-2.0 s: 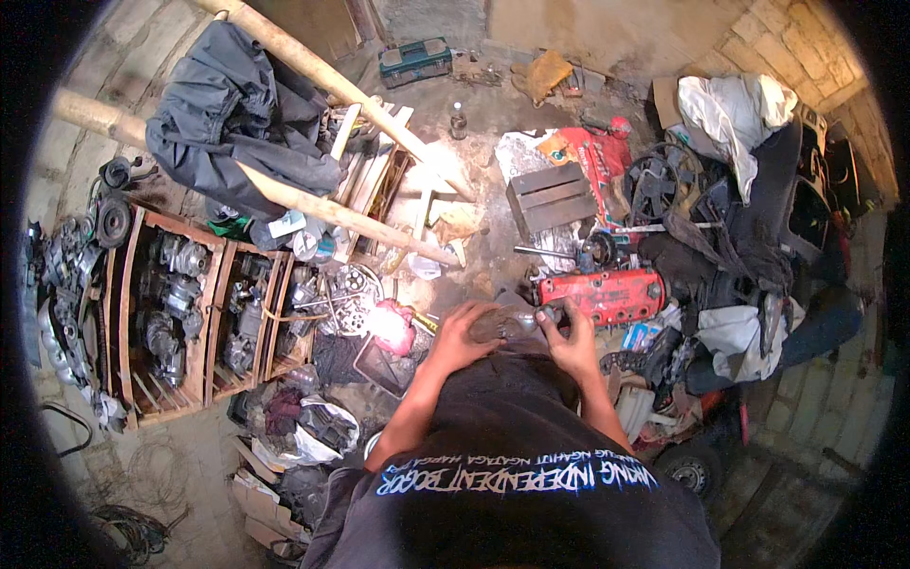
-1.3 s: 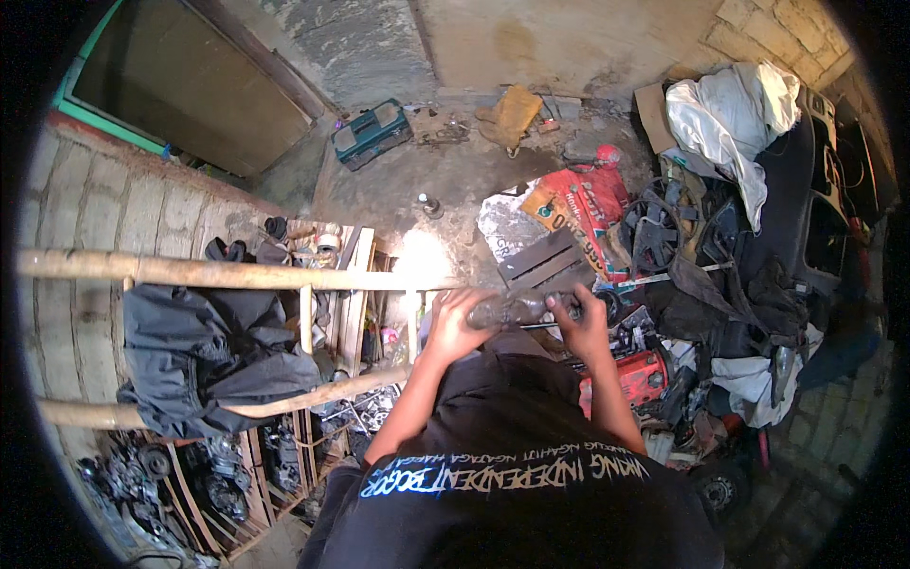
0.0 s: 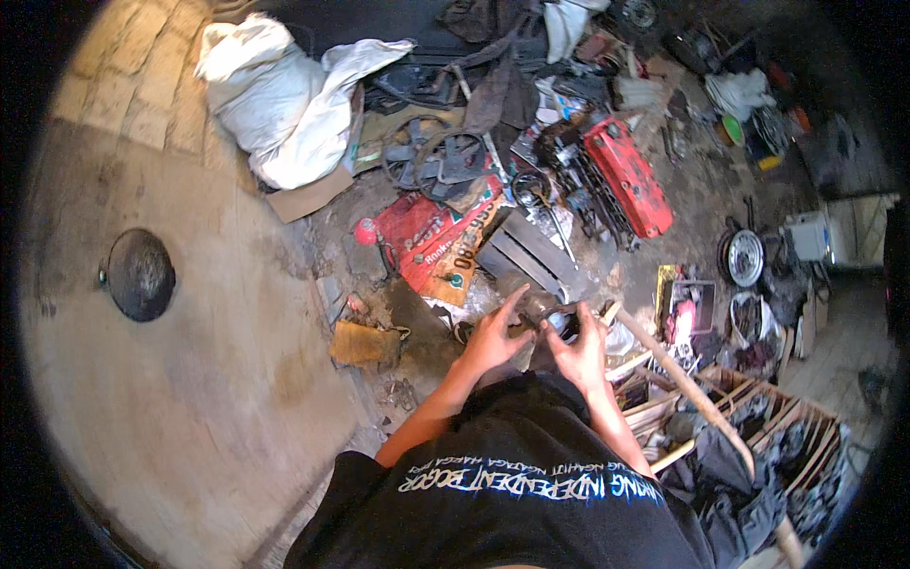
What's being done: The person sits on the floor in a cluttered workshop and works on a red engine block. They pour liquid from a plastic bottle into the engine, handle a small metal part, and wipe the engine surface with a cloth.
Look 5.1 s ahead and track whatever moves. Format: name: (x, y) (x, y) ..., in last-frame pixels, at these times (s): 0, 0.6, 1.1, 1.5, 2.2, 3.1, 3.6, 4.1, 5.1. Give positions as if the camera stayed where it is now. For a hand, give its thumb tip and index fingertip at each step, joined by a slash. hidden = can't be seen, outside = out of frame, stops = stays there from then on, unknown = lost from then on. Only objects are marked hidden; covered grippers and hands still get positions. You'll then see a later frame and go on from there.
grimy plastic bottle with pale cap: (545, 312) (594, 268) (610, 250) (529, 192) (512, 201) hidden hidden hidden hidden
left hand: (536, 334)/(524, 287) (550, 281)/(543, 248) (519, 211)/(521, 190) (486, 210)/(484, 203) (489, 211)/(488, 207) (464, 239)/(466, 227) (528, 246)/(528, 231) (615, 232)/(611, 222) (709, 208)/(699, 203)
right hand: (547, 323)/(564, 312) (598, 294)/(619, 282) (613, 269)/(623, 274) (528, 209)/(541, 212) (508, 209)/(517, 212) (551, 342)/(557, 342) (620, 412)/(625, 412) (667, 390)/(670, 392) (733, 366)/(735, 365)

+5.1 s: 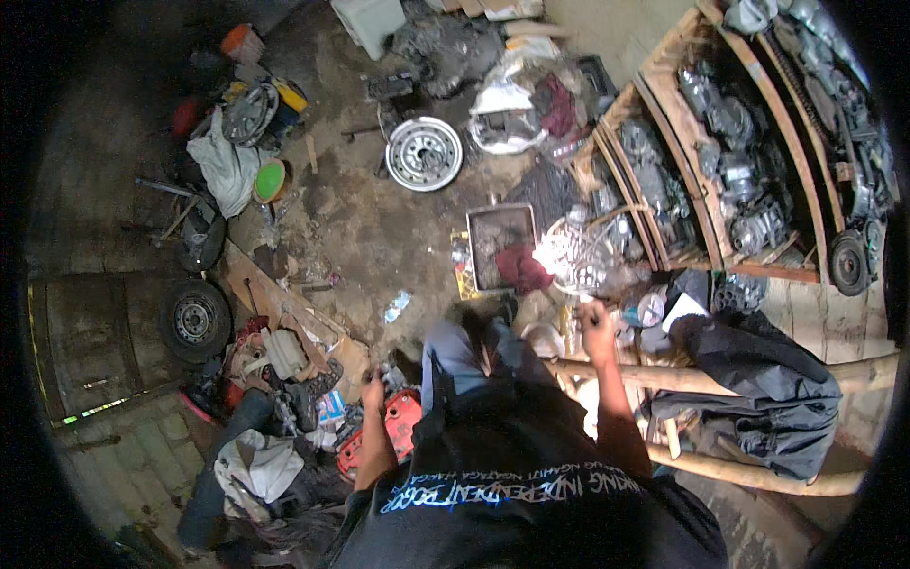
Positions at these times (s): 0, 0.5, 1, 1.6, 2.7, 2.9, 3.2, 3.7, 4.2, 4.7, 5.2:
maroon rag: (523, 267) (523, 267) (530, 269) (578, 256) (556, 249) (556, 249) (556, 249) (556, 249) (556, 249) hidden hidden
long flat dark strip: hidden hidden hidden hidden (502, 233) (524, 252) (511, 277) (485, 266) (469, 276) (438, 354) (345, 433)
left hand: (379, 365)/(378, 365) (441, 300)/(434, 292) (510, 279)/(510, 273) (494, 259)/(494, 247) (481, 259)/(484, 247) (484, 266)/(484, 255) (484, 281)/(483, 276) (479, 282)/(477, 274) (470, 298)/(454, 284) (420, 349)/(412, 339) (419, 491)/(421, 478)
right hand: (583, 310)/(582, 301) (554, 290)/(553, 289) (513, 281)/(517, 273) (581, 263)/(590, 261) (515, 252)/(523, 241) (525, 269)/(530, 262) (507, 293)/(510, 294) (479, 281)/(479, 280) (522, 269)/(513, 256) (445, 330)/(424, 325) (351, 432)/(348, 415)

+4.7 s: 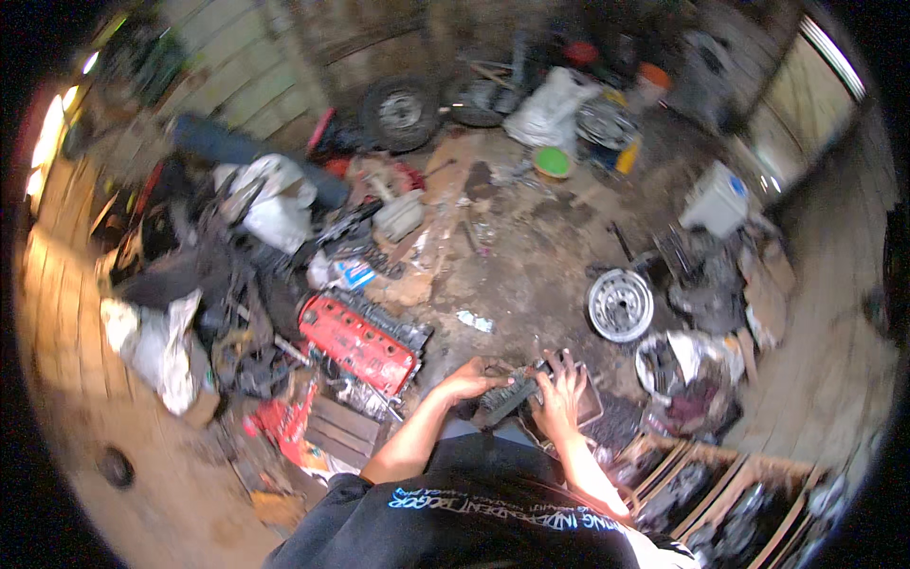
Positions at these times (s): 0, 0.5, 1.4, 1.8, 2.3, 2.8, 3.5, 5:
long flat dark strip: (510, 398) (392, 318) (362, 360) (315, 394) (244, 439) (248, 423) (322, 475) (353, 535)
left hand: (514, 382)/(513, 369) (338, 398)/(348, 395) (349, 520)/(354, 512) (320, 525)/(326, 518) (267, 556)/(272, 552) (239, 535)/(246, 532) (203, 472)/(211, 473) (254, 430)/(259, 431)
right hand: (534, 398)/(537, 380) (399, 326)/(414, 318) (356, 354)/(377, 362) (304, 386)/(324, 394) (239, 437)/(258, 442) (242, 415)/(256, 429) (324, 479)/(322, 484) (333, 526)/(346, 529)

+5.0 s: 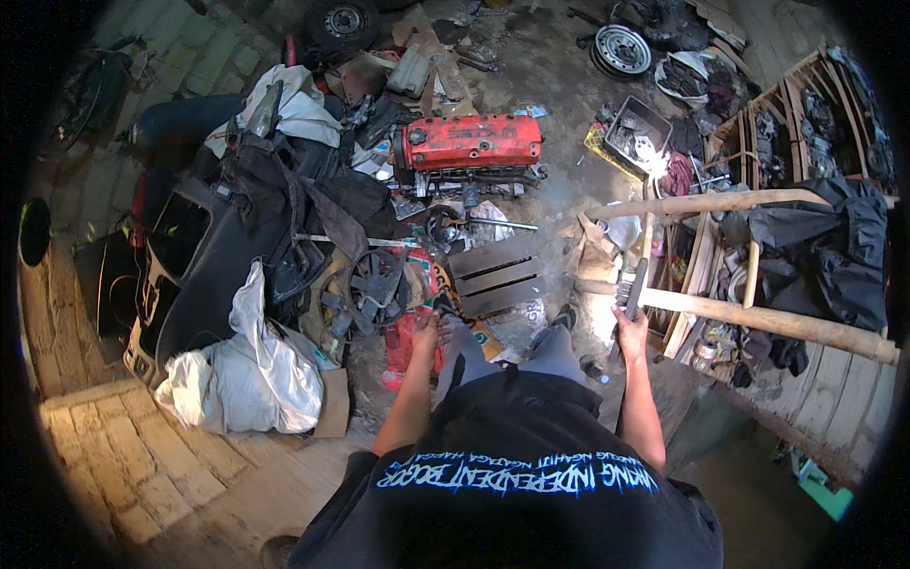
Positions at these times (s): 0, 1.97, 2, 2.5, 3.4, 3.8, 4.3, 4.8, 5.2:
slatted wooden stool: (496, 276) (500, 288) (502, 290) (510, 317) (510, 310) (509, 308) (509, 307) (508, 303) (506, 296)
long flat dark strip: (634, 294) (557, 272) (559, 275) (564, 310) (515, 261) (513, 286) (511, 286) (507, 285) hidden
left hand: (434, 312)/(439, 312) (441, 288)/(454, 295) (442, 289)/(455, 295) (455, 310)/(465, 317) (499, 279)/(487, 272) (504, 287)/(491, 278) (508, 289)/(498, 289) (501, 287)/(492, 280) (499, 282)/(492, 276)
right hand: (612, 307)/(619, 306) (558, 263)/(550, 269) (560, 266)/(552, 272) (564, 299)/(556, 309) (527, 274)/(527, 260) (528, 284)/(534, 284) (521, 286)/(531, 290) (516, 282)/(522, 282) (516, 278)/(523, 273)

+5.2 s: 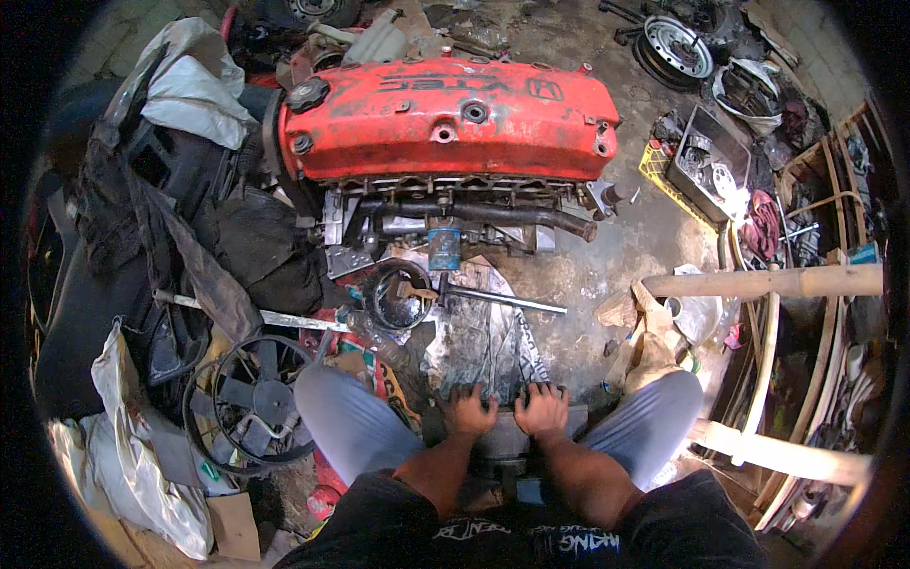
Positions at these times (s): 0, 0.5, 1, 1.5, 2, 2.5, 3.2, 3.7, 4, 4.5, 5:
clear plastic bottle with dark label: hidden hidden hidden (632, 529) (632, 529) (632, 529) (632, 529) (620, 518) (620, 512) outside (681, 497)
blue bottle cap: hidden hidden hidden hidden hidden (652, 558) (652, 558) (646, 531) (644, 527) hidden hidden
left hand: (491, 399)/(479, 386) (493, 397)/(475, 383) (480, 380)/(450, 361) (501, 386)/(484, 366) (503, 381)/(486, 363) (534, 327)/(513, 309) (646, 540)/(680, 523) (606, 530)/(641, 521) (605, 525)/(643, 515) outside (623, 509)/(704, 444)
right hand: (522, 398)/(534, 387) (516, 395)/(531, 387) (510, 387)/(539, 357) (514, 388)/(545, 363) (510, 386)/(543, 364) (586, 361)/(610, 347) (646, 557)/(662, 563) (641, 529)/(644, 533) (634, 524)/(646, 529) unknown

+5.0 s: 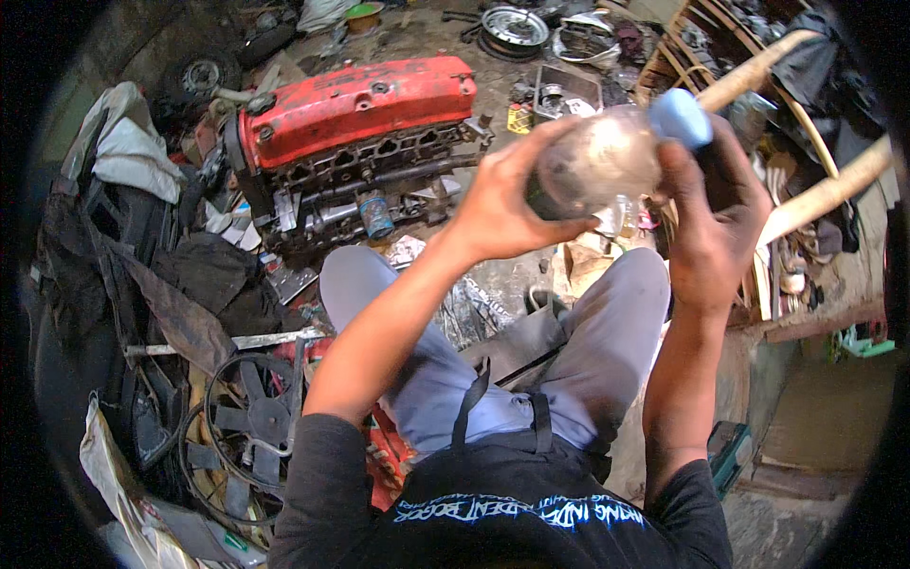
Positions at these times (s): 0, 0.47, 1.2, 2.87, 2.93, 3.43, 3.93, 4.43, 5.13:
grimy plastic bottle with pale cap: hidden hidden (325, 278) hidden hidden hidden (344, 341) (334, 233) (439, 173)
clear plastic bottle with dark label: (600, 162) (455, 212) (443, 262) (436, 240) (429, 242) (422, 271) (423, 244) (488, 188) (512, 133)
blue bottle cap: (680, 119) (461, 162) (447, 223) hidden hidden hidden hidden hidden hidden
left hand: (590, 228)/(576, 121) (476, 238)/(443, 191) (456, 282)/(434, 237) (437, 260)/(405, 230) (437, 261)/(402, 229) (340, 280)/(331, 273) (312, 315)/(307, 326) (270, 208)/(262, 206) (398, 124)/(402, 132)
right hand: (659, 141)/(670, 108) (450, 177)/(467, 164) (455, 236)/(447, 218) (434, 266)/(428, 231) (429, 267)/(425, 230) (417, 275)/(417, 242) (419, 243)/(423, 211) (483, 184)/(495, 155) (503, 118)/(535, 97)

